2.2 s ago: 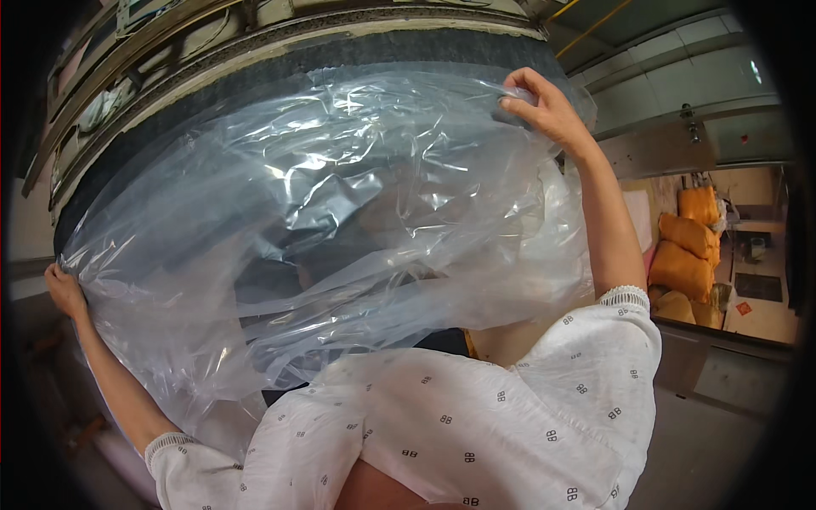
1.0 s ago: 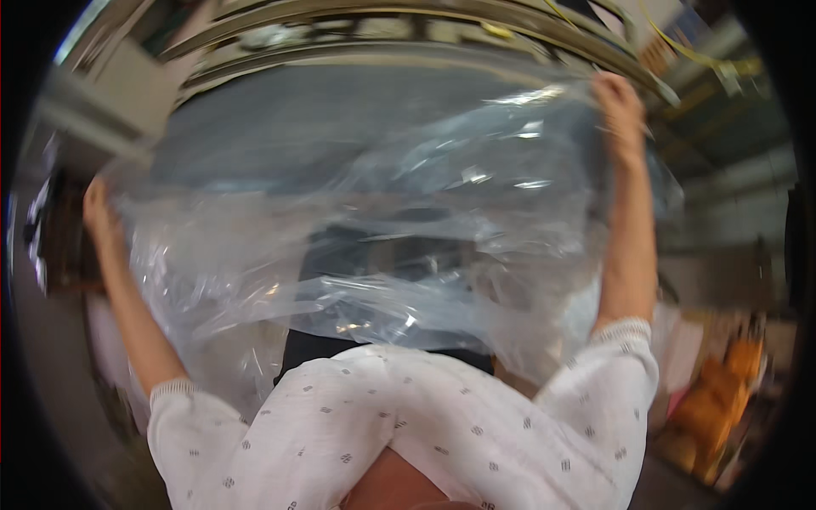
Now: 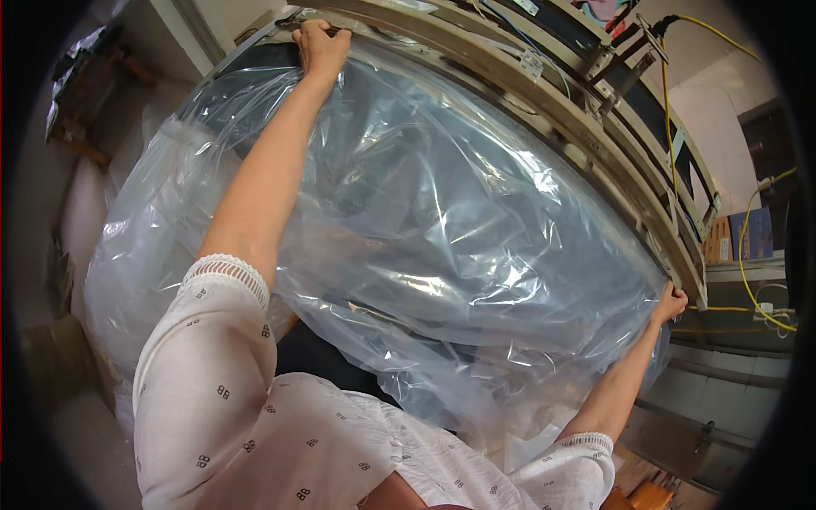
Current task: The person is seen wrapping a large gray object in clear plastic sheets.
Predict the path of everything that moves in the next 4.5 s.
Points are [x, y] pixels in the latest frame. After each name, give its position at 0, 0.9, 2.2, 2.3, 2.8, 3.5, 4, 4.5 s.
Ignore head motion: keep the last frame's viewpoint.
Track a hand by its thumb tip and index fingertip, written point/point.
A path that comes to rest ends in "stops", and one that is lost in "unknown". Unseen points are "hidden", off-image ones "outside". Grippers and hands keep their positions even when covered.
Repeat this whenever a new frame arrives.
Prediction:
large clear plastic sheet: [427, 242] [468, 274] [528, 335] [491, 308] [513, 316] [479, 326] [446, 322] [445, 336]
left hand: [335, 29]/[324, 29] [206, 45]/[204, 42] [440, 116]/[433, 108] [415, 115]/[408, 109] [412, 126]/[403, 123] [301, 180]/[294, 181] [188, 185]/[192, 181] [203, 271]/[203, 260]
right hand: [670, 280]/[674, 292] [658, 342]/[649, 348] [677, 382]/[680, 376] [657, 382]/[665, 370] [663, 309]/[662, 310] [648, 272]/[646, 280] [606, 270]/[609, 282] [601, 254]/[609, 242]

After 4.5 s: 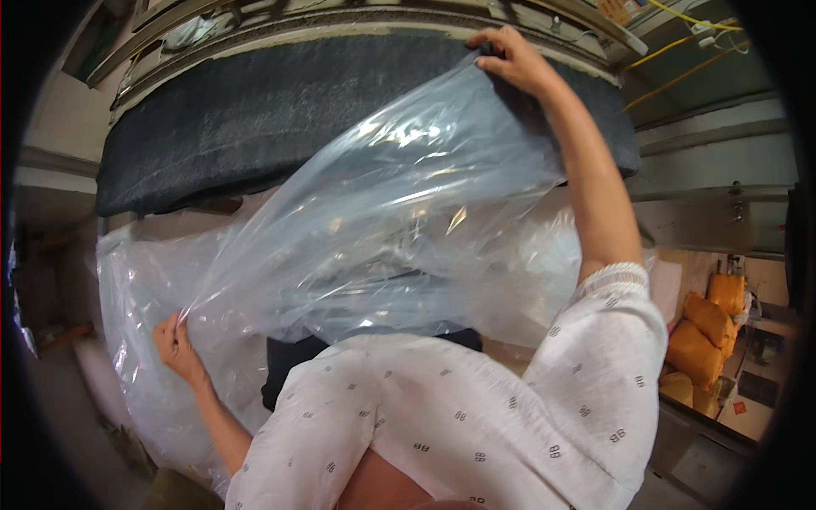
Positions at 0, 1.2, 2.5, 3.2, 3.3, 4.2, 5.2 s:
large clear plastic sheet: [383, 229] [350, 155] [335, 164] [230, 208] [236, 203] [408, 213] [261, 303]
left hand: [175, 321]/[169, 313] [175, 67]/[168, 81] [279, 110]/[262, 72] [136, 311]/[133, 299] [126, 333]/[124, 312] [307, 211]/[287, 183] [165, 312]/[146, 311]
right hand: [476, 63]/[478, 49] [552, 43]/[565, 53] [500, 115]/[496, 82] [281, 303]/[264, 288] [293, 282]/[285, 268] [418, 226]/[388, 201] [254, 373]/[159, 301]

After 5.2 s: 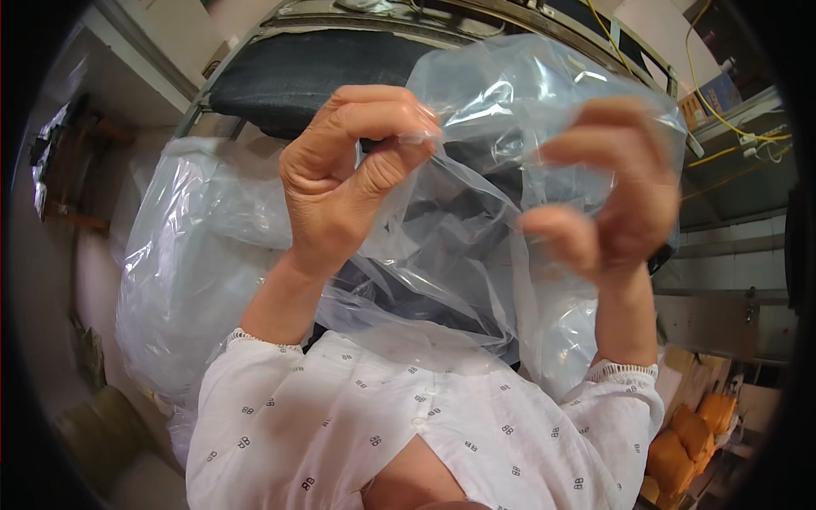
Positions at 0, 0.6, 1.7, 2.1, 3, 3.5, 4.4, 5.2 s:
large clear plastic sheet: [472, 204] [412, 236] [534, 218] [492, 199] [458, 173] [426, 155] [579, 274] [496, 208]
left hand: [426, 155]/[427, 137] [75, 140]/[78, 139] [197, 82]/[191, 82] [220, 70]/[214, 76] [237, 51]/[236, 53] [243, 44]/[244, 48] [267, 40]/[266, 39] [218, 71]/[213, 71]
right hand: [511, 224]/[553, 124] [545, 351]/[542, 346] [707, 216]/[713, 203] [678, 208]/[677, 203] [310, 283]/[307, 279] [460, 237]/[456, 215] unknown

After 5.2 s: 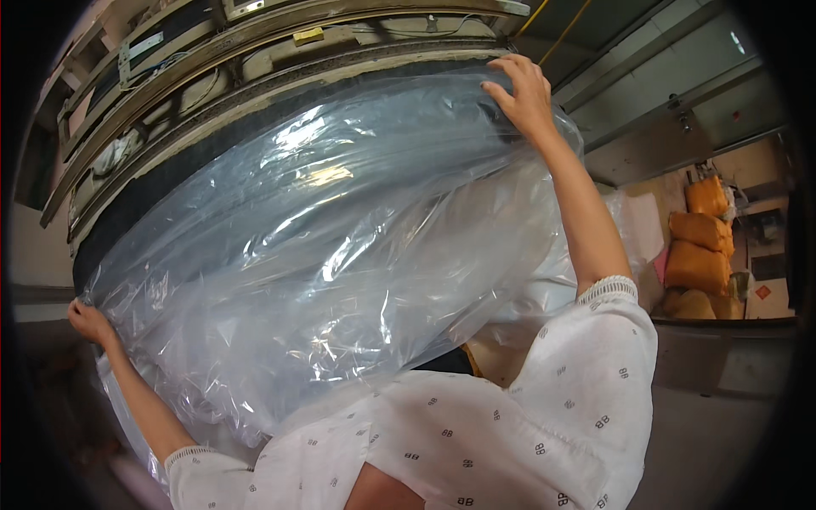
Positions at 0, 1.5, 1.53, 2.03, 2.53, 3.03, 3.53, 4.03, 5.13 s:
large clear plastic sheet: [331, 242] [327, 228] [320, 230] [271, 236] [260, 239] [257, 243] [249, 266] [283, 291] [267, 291]
left hand: [74, 302]/[73, 303] [54, 317]/[54, 311] [55, 305]/[55, 300] [85, 211]/[86, 210] [84, 216]/[84, 221] [67, 236]/[72, 236] [60, 262]/[71, 263] [84, 337]/[91, 332] [71, 387]/[79, 375]
right hand: [497, 75]/[507, 68] [521, 34]/[517, 35] [512, 38]/[510, 40] [518, 45]/[519, 43] [511, 40]/[522, 43] [526, 33]/[532, 42] [537, 73]/[544, 81] [561, 91]/[569, 93] [538, 85]/[548, 88]

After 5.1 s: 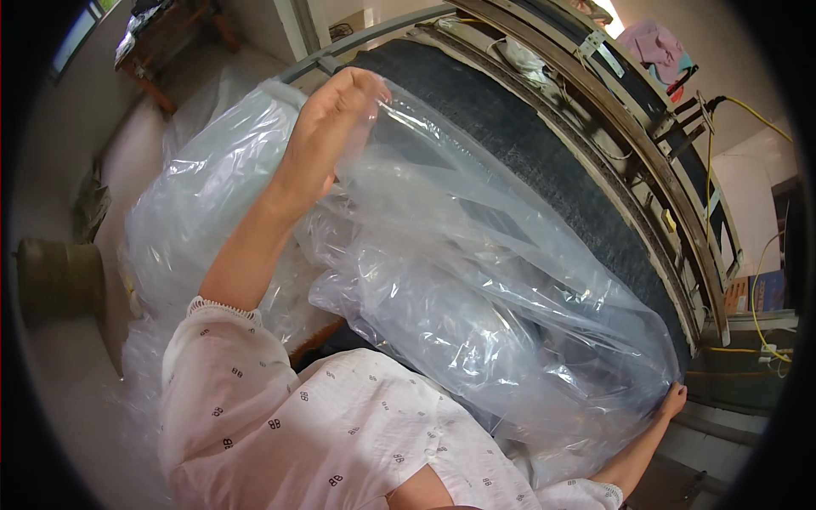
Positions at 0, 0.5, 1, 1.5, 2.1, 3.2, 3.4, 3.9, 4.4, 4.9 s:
large clear plastic sheet: [485, 280] [472, 277] [547, 311] [559, 367] [531, 370] [459, 255] [489, 268] [543, 314] [568, 421] [535, 344]
left hand: [373, 81]/[386, 96] [378, 97]/[384, 95] outside [608, 282]/[606, 278] [371, 46]/[359, 44] [403, 46]/[385, 41] [425, 43]/[412, 40] [437, 57]/[435, 52] [486, 107]/[485, 102] [378, 56]/[379, 52]
right hand: [676, 383]/[676, 390] [677, 388]/[678, 390] [671, 338]/[667, 347] [648, 383]/[647, 381] [568, 500]/[571, 501] [655, 363]/[645, 360] [492, 353]/[497, 335] [684, 442]/[684, 424] unknown

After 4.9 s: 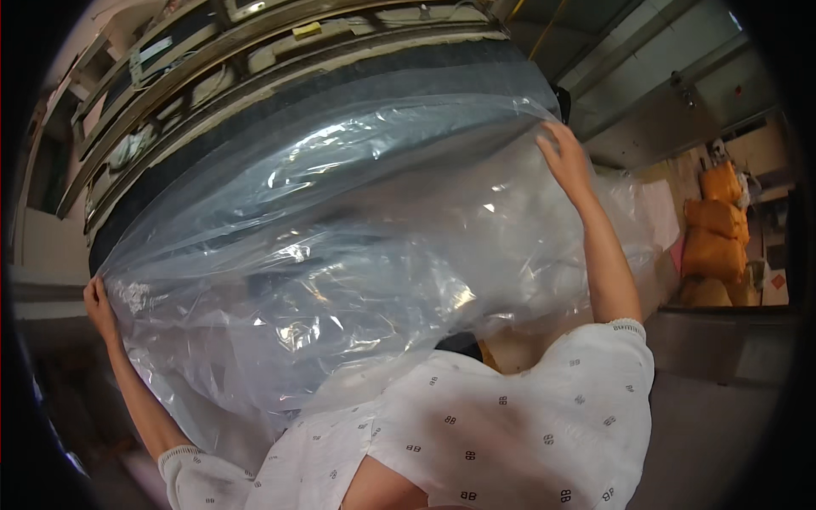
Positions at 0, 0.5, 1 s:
large clear plastic sheet: [344, 249] [348, 223] [345, 228]
left hand: [97, 281]/[96, 276] [97, 288]/[95, 280] [95, 302]/[95, 302]
right hand: [540, 144]/[546, 126] [507, 89]/[505, 98] [504, 58]/[499, 65]

